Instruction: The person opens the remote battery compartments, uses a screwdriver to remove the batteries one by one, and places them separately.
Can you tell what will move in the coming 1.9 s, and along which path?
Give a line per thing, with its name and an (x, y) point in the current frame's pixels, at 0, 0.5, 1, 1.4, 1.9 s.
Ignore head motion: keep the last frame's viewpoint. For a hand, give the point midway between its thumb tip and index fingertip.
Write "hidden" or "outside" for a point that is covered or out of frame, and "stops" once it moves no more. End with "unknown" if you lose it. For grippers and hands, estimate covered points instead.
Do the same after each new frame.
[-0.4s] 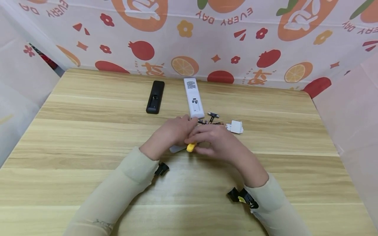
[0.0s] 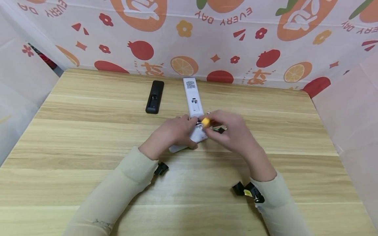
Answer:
yellow-handled screwdriver: (206, 123) (243, 98) (256, 114) (255, 120) (256, 124)
white remote with red button panel: (190, 139) (190, 120) (211, 102) (220, 96) (226, 99)
left hand: (187, 136) (185, 125) (202, 101) (213, 92) (224, 98)
right hand: (192, 125) (230, 95) (245, 110) (244, 117) (245, 120)

